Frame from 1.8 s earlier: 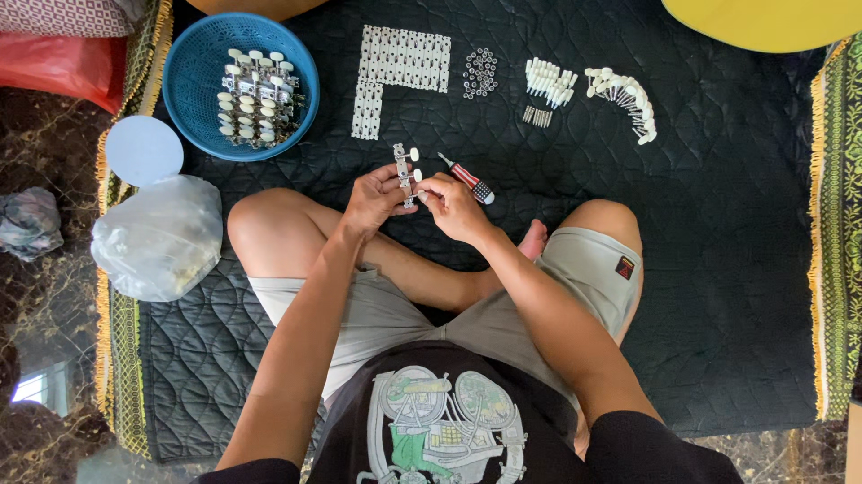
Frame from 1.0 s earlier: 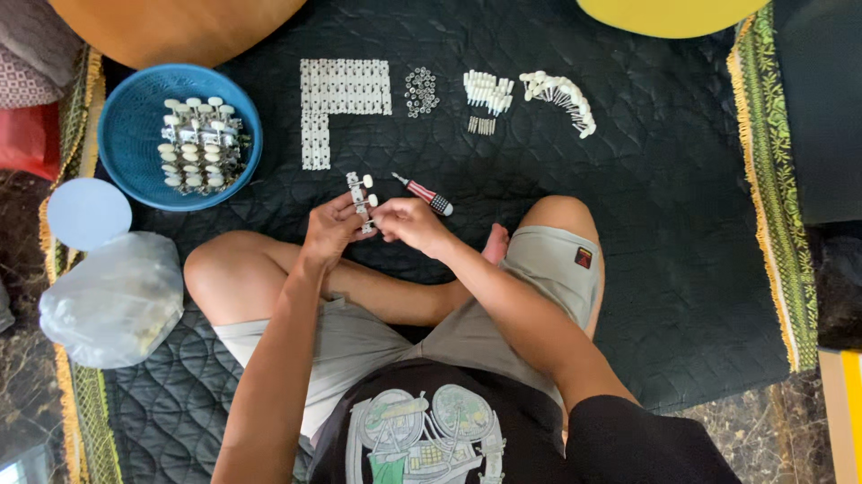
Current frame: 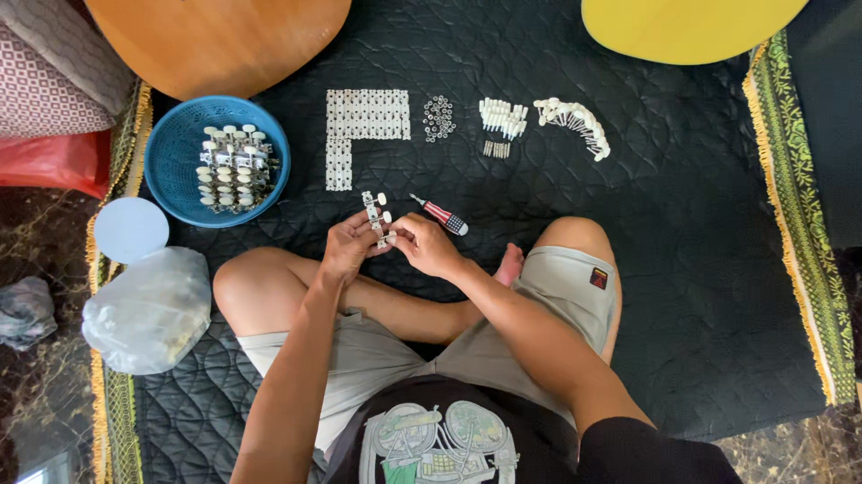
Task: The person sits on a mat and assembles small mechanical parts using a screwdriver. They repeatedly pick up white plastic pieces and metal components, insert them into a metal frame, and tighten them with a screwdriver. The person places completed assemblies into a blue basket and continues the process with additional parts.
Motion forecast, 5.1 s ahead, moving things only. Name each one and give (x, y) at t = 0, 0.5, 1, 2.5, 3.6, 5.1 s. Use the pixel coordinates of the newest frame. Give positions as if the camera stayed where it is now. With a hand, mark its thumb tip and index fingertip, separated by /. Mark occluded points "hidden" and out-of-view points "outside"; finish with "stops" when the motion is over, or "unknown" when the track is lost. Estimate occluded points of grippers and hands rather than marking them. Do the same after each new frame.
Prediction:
small metal tuner post: hidden hidden hidden (510, 150) (405, 214) (389, 226)
left hand: (385, 232)/(382, 209) (386, 237)/(384, 213) (384, 232)/(381, 209) (376, 221)/(372, 215) (374, 227)/(366, 212) (384, 231)/(387, 230)
right hand: (391, 239)/(389, 231) (393, 228)/(402, 250) (400, 234)/(396, 228) (512, 157)/(510, 142) (405, 214)/(402, 206) (392, 230)/(389, 222)

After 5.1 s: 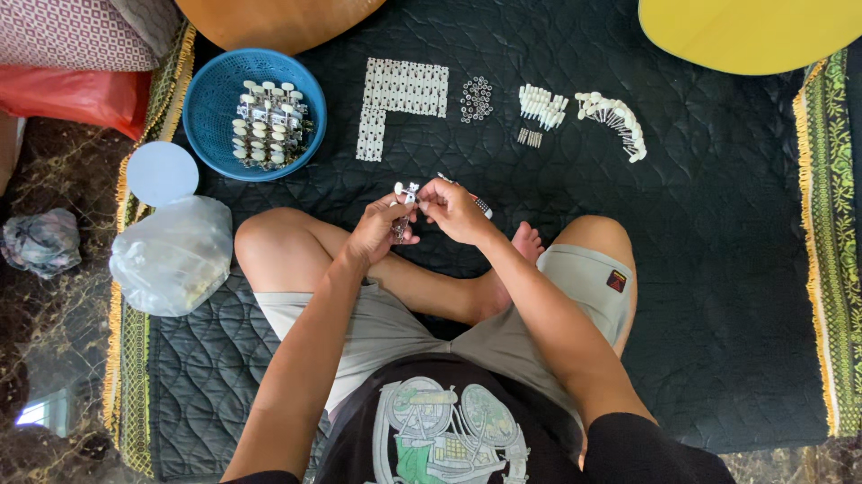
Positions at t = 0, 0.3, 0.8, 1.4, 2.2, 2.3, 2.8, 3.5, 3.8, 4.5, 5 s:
small metal gear ring: hidden hidden hidden hidden hidden hidden hidden (463, 124) (464, 125) (431, 185) (411, 199)
right hand: (420, 204)/(418, 196) (419, 207)/(417, 198) (418, 209)/(417, 200) (422, 209)/(420, 201) (429, 193)/(424, 194) (443, 168)/(441, 166) (464, 124)/(462, 117) (467, 125)/(465, 122) (465, 126)/(464, 124) (431, 185)/(428, 180) (413, 199)/(409, 198)

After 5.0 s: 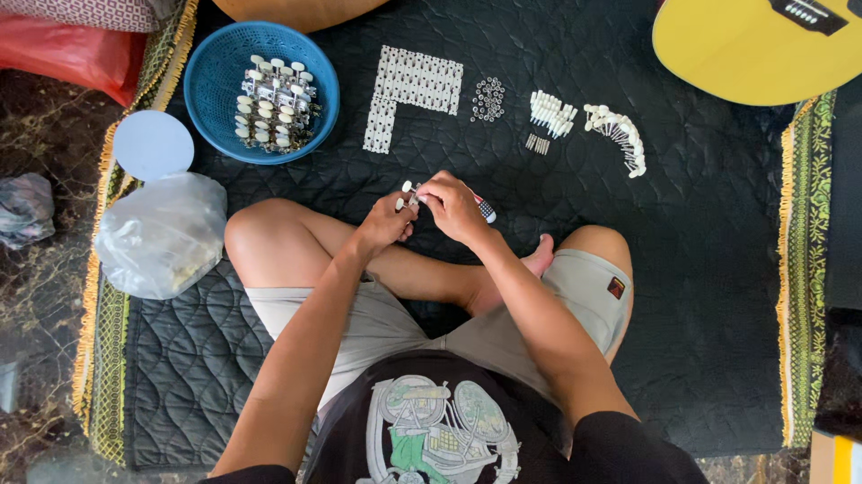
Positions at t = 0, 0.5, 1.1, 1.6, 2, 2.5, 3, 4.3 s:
screwdriver with American flag handle: (475, 202) (475, 202) (475, 202) (475, 202) (473, 199) (469, 195) (470, 180) (449, 204)
left hand: (418, 210)/(419, 203) (413, 217)/(417, 208) (416, 225)/(420, 220) stops
right hand: (421, 196)/(418, 195) (421, 200)/(414, 203) (429, 206)/(425, 213) (431, 206)/(424, 213) (437, 194)/(423, 194) (481, 210)/(492, 195) (486, 195)/(480, 175) (465, 211)/(460, 207)

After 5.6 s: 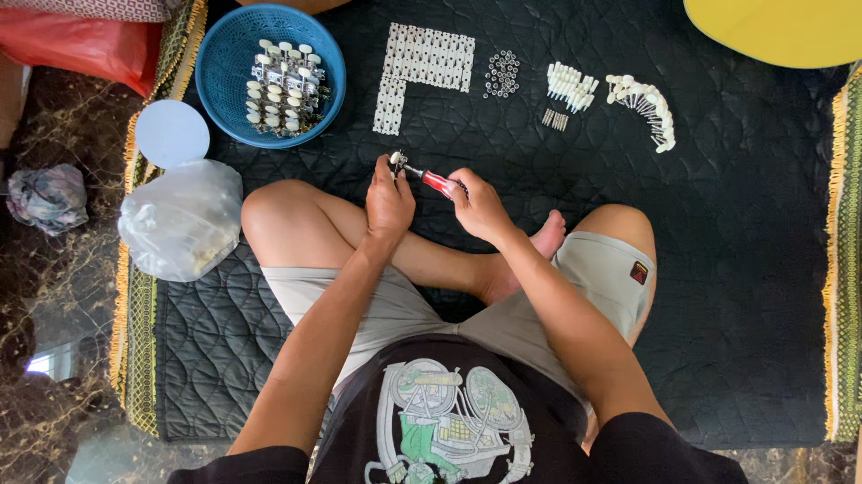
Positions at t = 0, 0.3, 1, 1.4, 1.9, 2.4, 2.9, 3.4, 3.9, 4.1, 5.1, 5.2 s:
right hand: (451, 186)/(448, 181) (449, 195)/(452, 177) (445, 188)/(450, 167) (447, 192)/(456, 168) (456, 178)/(451, 176) (462, 174)/(457, 168) (452, 188)/(456, 163) (452, 187)/(458, 163) (453, 188)/(457, 163) (459, 177)/(455, 169) (451, 184)/(458, 160) (455, 179)/(453, 174)

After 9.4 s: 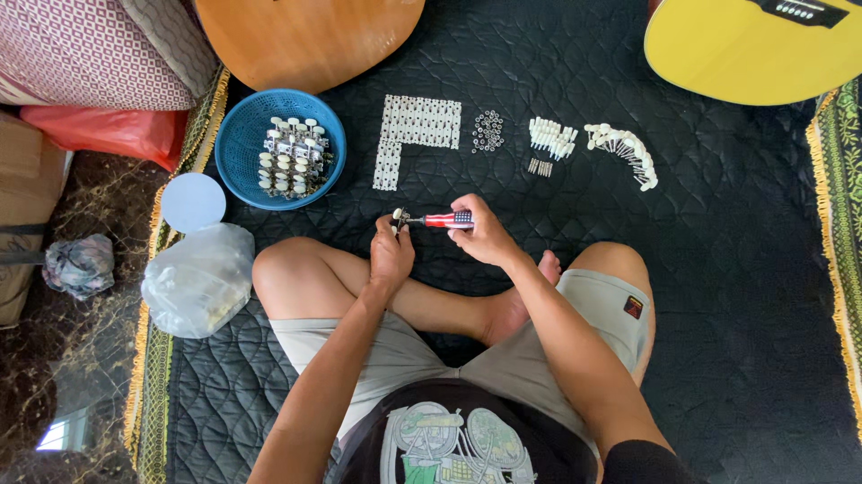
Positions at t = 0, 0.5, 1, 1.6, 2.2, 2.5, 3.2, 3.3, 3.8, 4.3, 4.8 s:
right hand: (451, 233)/(454, 206) (451, 225)/(454, 208) (450, 227)/(450, 216) (452, 225)/(449, 218) (453, 224)/(448, 217) (453, 234)/(447, 213) (450, 234)/(447, 215) (451, 233)/(448, 213) (453, 230)/(451, 213) (458, 227)/(453, 218) (456, 224)/(454, 223)

